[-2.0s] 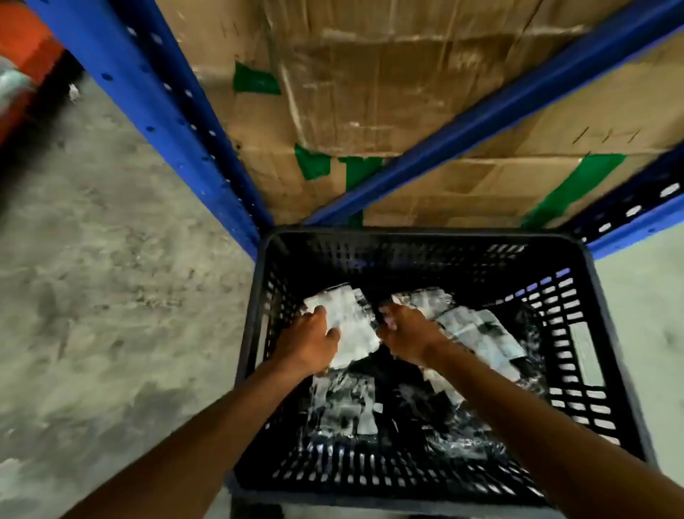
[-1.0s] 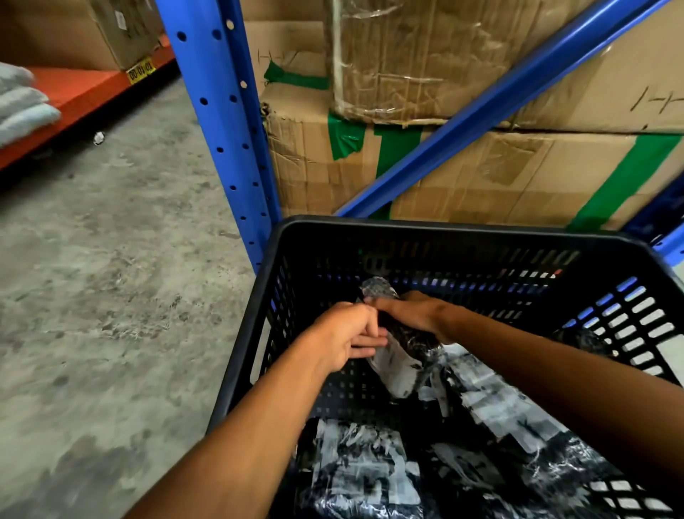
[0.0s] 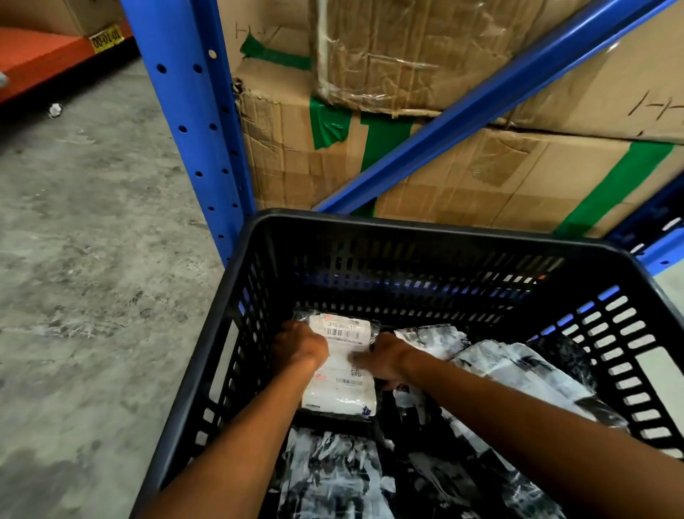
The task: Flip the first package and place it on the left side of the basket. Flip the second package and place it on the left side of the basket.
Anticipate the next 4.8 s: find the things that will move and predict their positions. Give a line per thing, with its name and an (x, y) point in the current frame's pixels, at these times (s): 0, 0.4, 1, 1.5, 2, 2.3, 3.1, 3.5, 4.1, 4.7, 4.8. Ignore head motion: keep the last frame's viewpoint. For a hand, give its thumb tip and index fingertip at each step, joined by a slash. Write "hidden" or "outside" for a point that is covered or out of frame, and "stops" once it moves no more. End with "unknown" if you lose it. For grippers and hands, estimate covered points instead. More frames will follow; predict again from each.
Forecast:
small black package with white label: (340, 366) (338, 372) (332, 380) (338, 431) stops
black package with scuffed white label: (333, 476) (333, 476) (333, 476) (333, 476) (335, 469) (346, 431) (364, 359) (342, 347) (338, 353) (365, 371) (365, 371)
large black package with wide white label: (529, 396) (529, 396) (529, 396) (529, 396) (529, 396) (529, 396) (529, 396) (529, 396) (529, 396) (533, 425) (516, 419)
left hand: (309, 338)/(291, 331) (316, 355)/(297, 334) (313, 358)/(293, 324) (335, 345)/(333, 319) (288, 490)/(304, 453) (313, 429)/(326, 373) (360, 293)/(315, 281) (336, 312)/(307, 294) (321, 332)/(301, 304) (461, 391)/(467, 399) (458, 376)/(460, 386)
right hand: (348, 356)/(358, 356) (356, 375)/(366, 353) (358, 377)/(361, 360) (356, 377)/(349, 348) (356, 471)/(348, 445) (381, 439)/(364, 384) (396, 332)/(398, 312) (363, 315)/(373, 327) (348, 329)/(368, 348) (498, 351)/(512, 348) (493, 341)/(505, 355)

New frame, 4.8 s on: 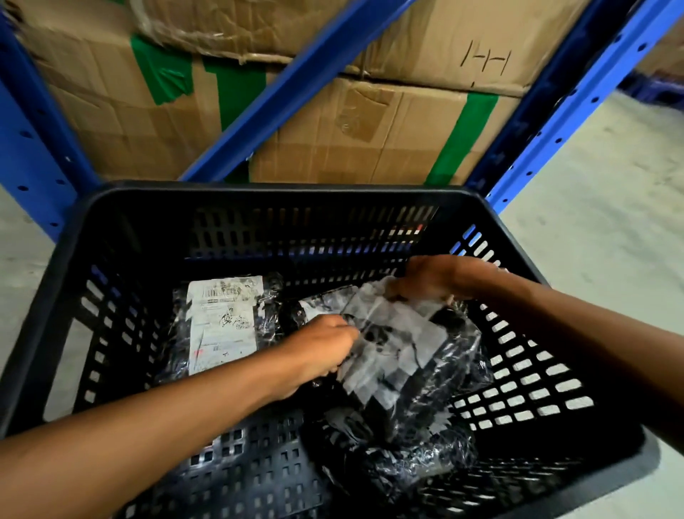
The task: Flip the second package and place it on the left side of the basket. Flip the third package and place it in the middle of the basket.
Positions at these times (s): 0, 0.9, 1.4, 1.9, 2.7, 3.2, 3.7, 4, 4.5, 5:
large black package with wide white label: (404, 353) (330, 310) (281, 318) (353, 296) (230, 321) (220, 327) stops
small black package with barcode label: (324, 306) (324, 306) (324, 306) (324, 306) (324, 306) (324, 306) (351, 343) (348, 327) (343, 310) (395, 298)
left hand: (355, 328)/(359, 337) (289, 288)/(293, 322) (296, 290)/(289, 256) (299, 276)/(252, 269) (219, 285)/(163, 267) (210, 293)/(147, 269) (342, 302)/(353, 300) (364, 333)/(363, 335) (367, 286)/(356, 301) (361, 304)/(359, 307)
right hand: (384, 290)/(396, 301) (372, 258)/(348, 296) (334, 262)/(342, 240) (390, 277)/(382, 284) (257, 329)/(274, 328) (245, 336)/(271, 327) (370, 296)/(376, 310) (361, 298)/(366, 312) (366, 252)/(354, 283) (399, 246)/(398, 270)

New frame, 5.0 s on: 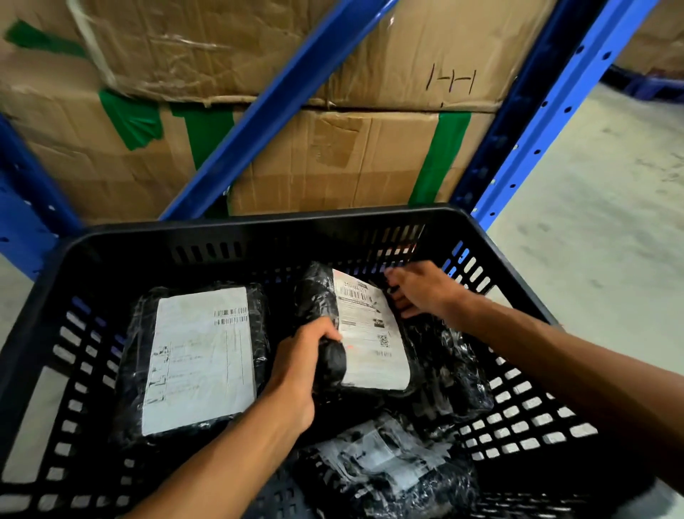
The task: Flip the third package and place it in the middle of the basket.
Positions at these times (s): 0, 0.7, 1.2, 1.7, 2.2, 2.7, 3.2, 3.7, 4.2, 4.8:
small black package with barcode label: (360, 332) (362, 331) (340, 355) (337, 352) (352, 397) (352, 397) (352, 397) (352, 397) (352, 397) hidden
small black package with barcode label: (449, 369) (449, 369) (449, 369) (449, 369) (447, 380) (374, 335) (365, 314) (402, 334) (371, 335) (349, 347)
left hand: (344, 332)/(344, 335) (347, 341)/(332, 331) (335, 356)/(285, 341) (346, 347)/(324, 319) (450, 367)/(419, 348) (365, 311)/(355, 309) (331, 301)/(356, 303) (378, 318)/(354, 250) (359, 322)/(341, 321) (343, 387)/(308, 346)
right hand: (385, 269)/(385, 293) (377, 265)/(378, 279) (350, 307)/(356, 314) (370, 320)/(370, 304) (409, 334)/(418, 307) (371, 256)/(392, 272) (383, 271)/(392, 281) (386, 320)/(377, 286) (386, 308)/(388, 342) (356, 333)/(376, 307)

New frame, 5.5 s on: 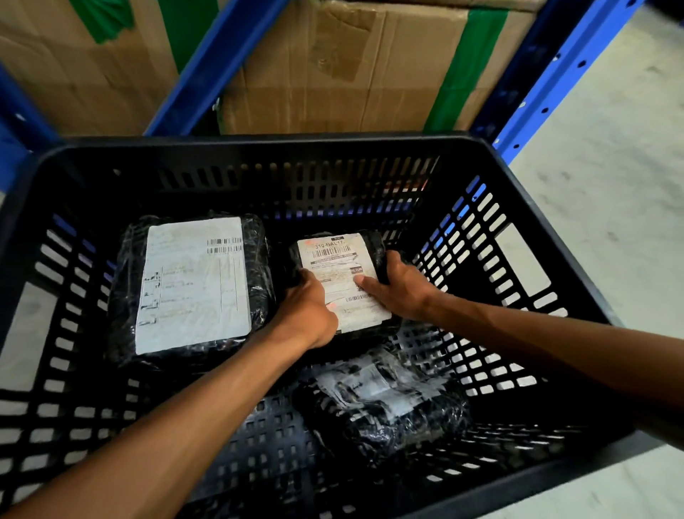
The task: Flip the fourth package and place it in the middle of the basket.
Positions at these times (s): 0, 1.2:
black package with loose white label: (381, 401) (333, 288)
left hand: (318, 315)/(302, 258) (302, 263)/(329, 252)
right hand: (356, 275)/(376, 266) (383, 268)/(362, 225)

